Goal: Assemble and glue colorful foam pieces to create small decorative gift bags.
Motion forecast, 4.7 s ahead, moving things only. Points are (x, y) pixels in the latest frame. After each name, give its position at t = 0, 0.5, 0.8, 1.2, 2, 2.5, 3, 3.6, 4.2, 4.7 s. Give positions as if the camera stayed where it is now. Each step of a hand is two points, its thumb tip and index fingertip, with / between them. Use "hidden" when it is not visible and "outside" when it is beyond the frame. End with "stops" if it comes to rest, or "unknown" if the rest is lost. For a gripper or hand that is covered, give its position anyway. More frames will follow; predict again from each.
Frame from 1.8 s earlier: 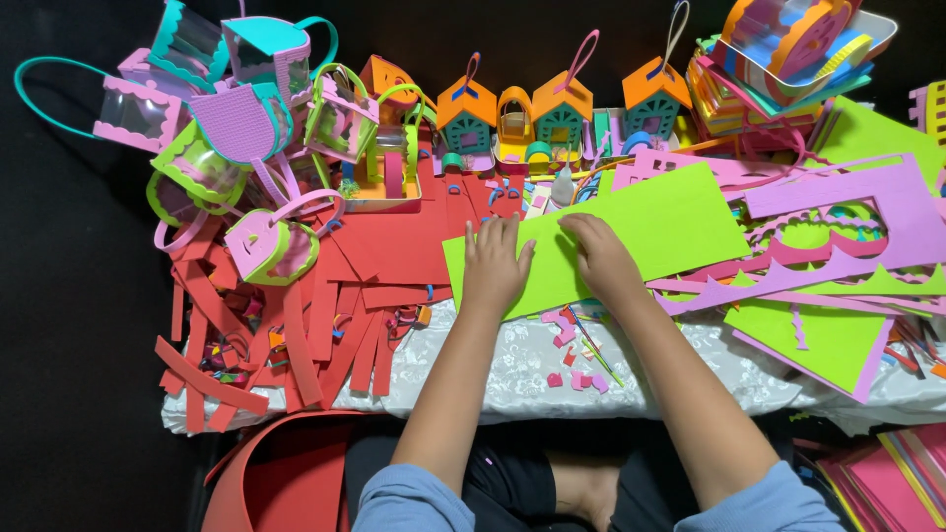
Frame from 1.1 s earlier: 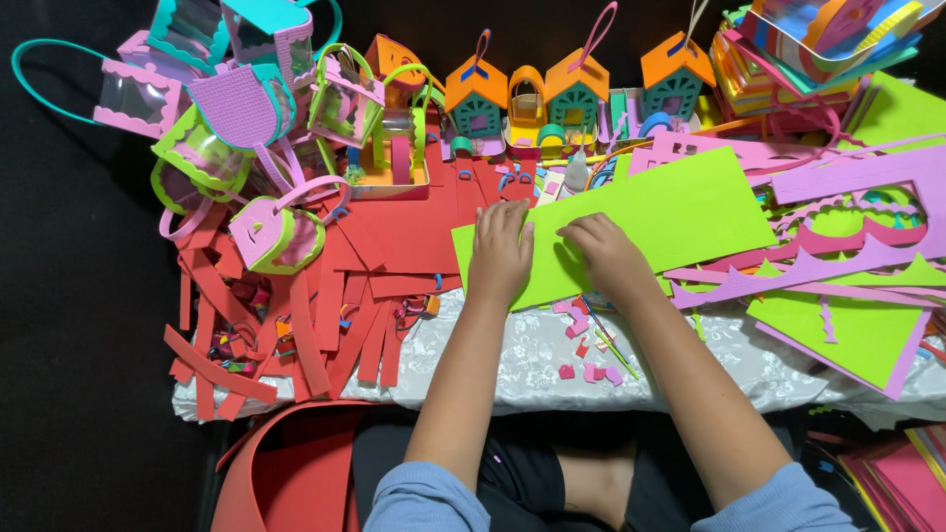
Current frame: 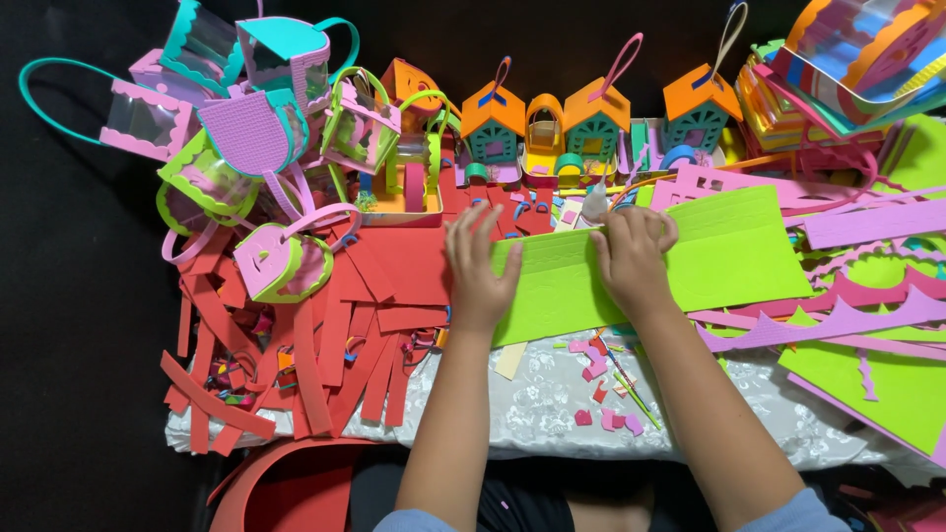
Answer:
left hand: (518, 243)/(501, 208) (526, 296)/(511, 268) (526, 289)/(520, 268) (529, 277)/(520, 262) (528, 278)/(519, 258) (522, 271)/(522, 256) (532, 301)/(518, 272) (532, 309)/(524, 286) (527, 314)/(528, 283) (525, 301)/(522, 269)
right hand: (594, 233)/(601, 223) (578, 254)/(587, 223) (533, 332)/(524, 268) (531, 333)/(527, 255) (534, 325)/(531, 245) (530, 323)/(522, 251) (536, 301)/(532, 240) (530, 317)/(524, 244) (534, 313)/(526, 242) (542, 295)/(527, 281)

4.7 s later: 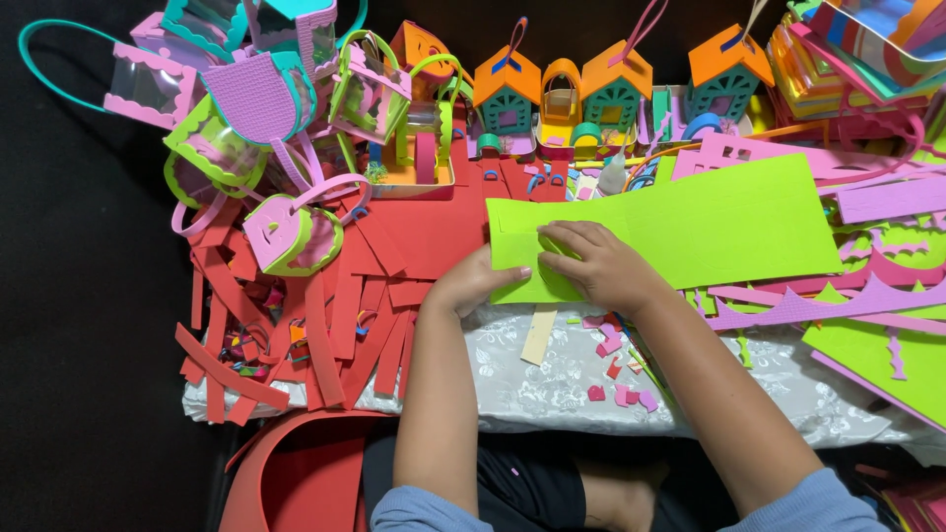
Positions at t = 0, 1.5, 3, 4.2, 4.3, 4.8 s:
long lime green foam sheet: (662, 236) (666, 233) (663, 233) (634, 242) (634, 244) (628, 247)
arch-shaped lime foam piece: (514, 256) (525, 267) (557, 273) (509, 223) stops
left hand: (536, 276)/(532, 243) (519, 231)/(516, 238) (563, 261)/(533, 271) (576, 257)/(554, 271) (592, 259)/(564, 269) (601, 257)/(573, 253)
right hand: (553, 270)/(538, 256) (596, 252)/(585, 259) (600, 234)/(580, 217) (664, 198)/(669, 177) (663, 197)/(668, 176) (644, 195)/(642, 179)

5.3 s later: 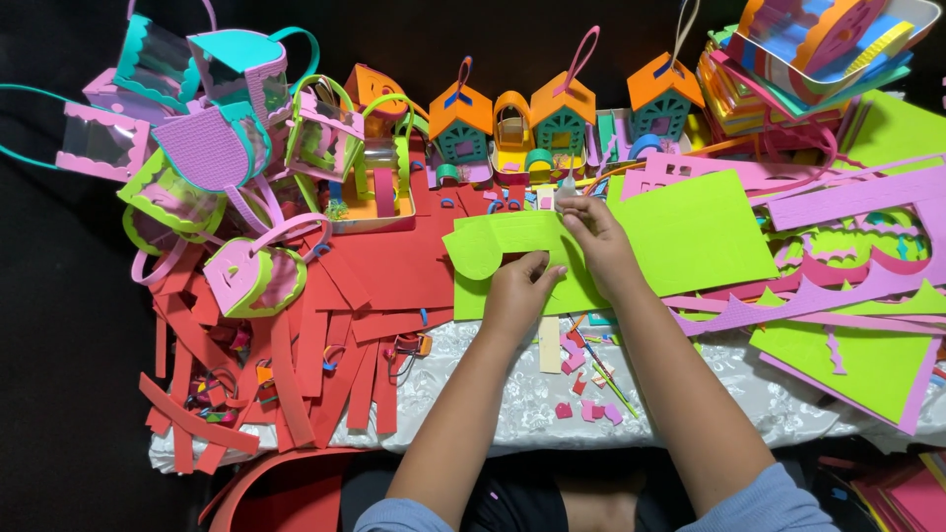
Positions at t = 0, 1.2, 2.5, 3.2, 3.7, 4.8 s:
long lime green foam sheet: (628, 245) (653, 244) (613, 253) (606, 257) (605, 255) (604, 250)
arch-shaped lime foam piece: hidden (563, 270) (567, 278) (572, 276) (564, 287) (496, 247)
left hand: (564, 272)/(552, 265) (579, 265)/(561, 265) (572, 274)/(569, 266) (577, 267)/(575, 258) (581, 274)/(582, 265) (486, 228)/(472, 202)
right hand: (565, 218)/(560, 202) (633, 191)/(599, 181) (658, 195)/(611, 185) (638, 203)/(595, 202) (643, 203)/(597, 202) (632, 213)/(590, 207)

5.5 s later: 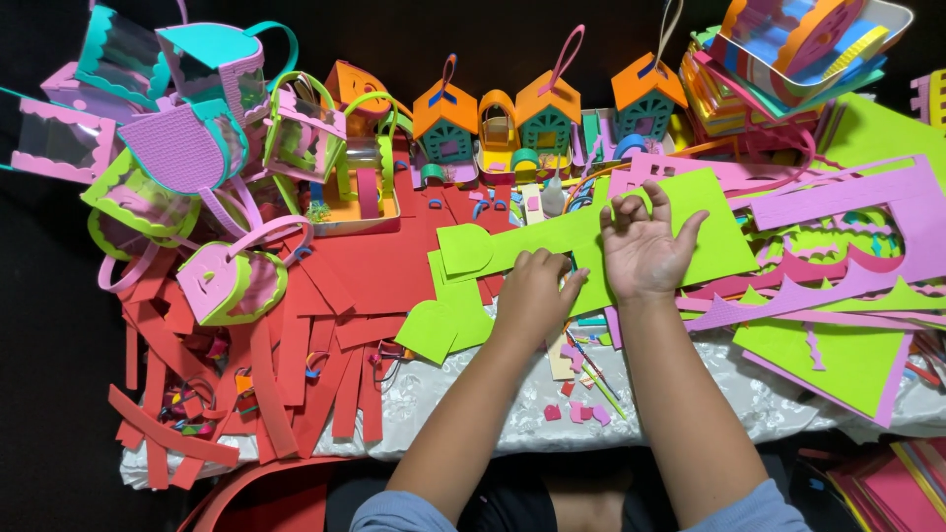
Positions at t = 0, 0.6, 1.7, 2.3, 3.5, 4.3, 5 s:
arch-shaped lime foam piece: hidden (609, 274) (621, 283) (530, 240) (532, 272) stops
left hand: (587, 273)/(568, 271) (597, 262)/(580, 259) (599, 270)/(595, 268) (527, 240)/(510, 212) (648, 263)/(635, 267) (640, 268)/(630, 256) (646, 271)/(648, 268)
right hand: (709, 219)/(650, 188) (717, 202)/(666, 189) (681, 198)/(642, 200) (723, 219)/(681, 206) (740, 227)/(700, 214) (707, 222)/(639, 226) (753, 239)/(683, 212)

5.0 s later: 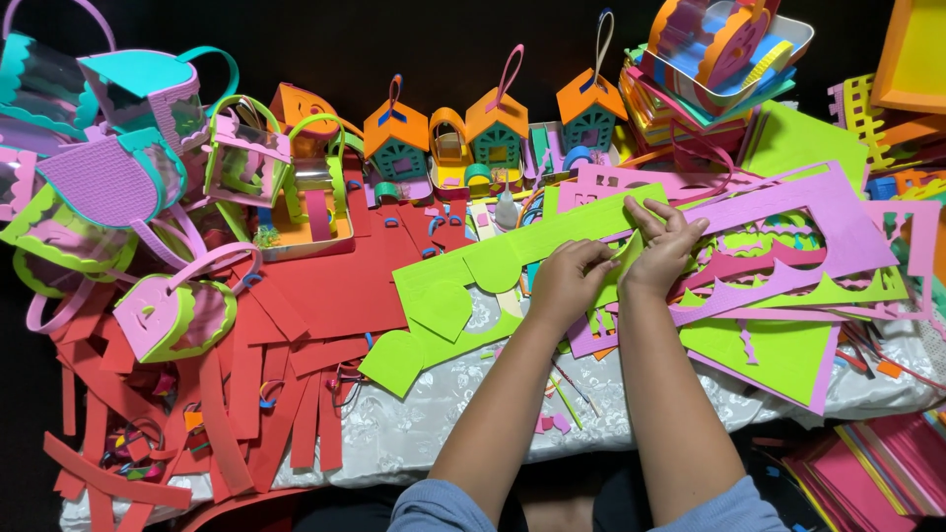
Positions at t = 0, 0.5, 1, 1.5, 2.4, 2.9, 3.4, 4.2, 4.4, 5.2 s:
long lime green foam sheet: (550, 236) (544, 237) (611, 213) (590, 211) (598, 181) (592, 237) stops
arch-shaped lime foam piece: (622, 259) (625, 253) (571, 233) (548, 212) (550, 221) (559, 213) (474, 263) (496, 293) stops
pink foam sheet with window cutouts: (613, 180) (613, 180) (613, 180) (613, 180) (613, 180) (613, 180) (613, 180) (581, 205) (589, 204) (599, 227)
left hand: (611, 262)/(613, 258) (614, 273)/(619, 272) (547, 233)/(546, 232) (521, 222)/(519, 221) (535, 224)/(531, 225) (545, 215)/(537, 184) (412, 223)/(415, 210) (447, 268)/(444, 279) (448, 269)/(445, 279) (449, 275)/(448, 278)
right hand: (706, 225)/(642, 204) (707, 223)/(650, 200) (716, 227)/(664, 194) (614, 211)/(606, 198) (746, 140)/(742, 120) (701, 156)/(696, 146) (495, 255)/(485, 227) (593, 200)/(598, 181) (612, 182)/(620, 172) (654, 206)/(627, 205)

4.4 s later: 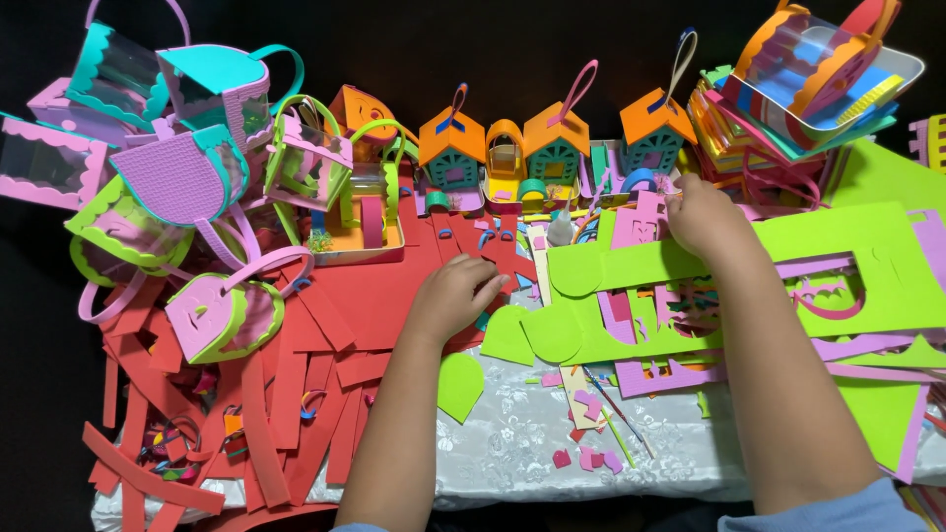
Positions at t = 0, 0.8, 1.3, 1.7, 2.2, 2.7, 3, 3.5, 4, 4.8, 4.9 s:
pink foam sheet with window cutouts: (647, 222) (667, 246) (666, 250) (658, 257) stops
clear plastic sheet: hidden hidden (689, 221) (682, 223) (678, 217) (689, 222) (695, 235) (686, 231) (673, 233) stops
right hand: (671, 200)/(677, 190) (715, 228)/(684, 225) (722, 248)/(684, 223) (708, 236)/(687, 204) (698, 222)/(688, 225) (710, 233)/(673, 220) (738, 261)/(665, 213) (724, 239)/(686, 224) (729, 233)/(686, 224) (738, 272)/(665, 223) (737, 252)/(672, 212)

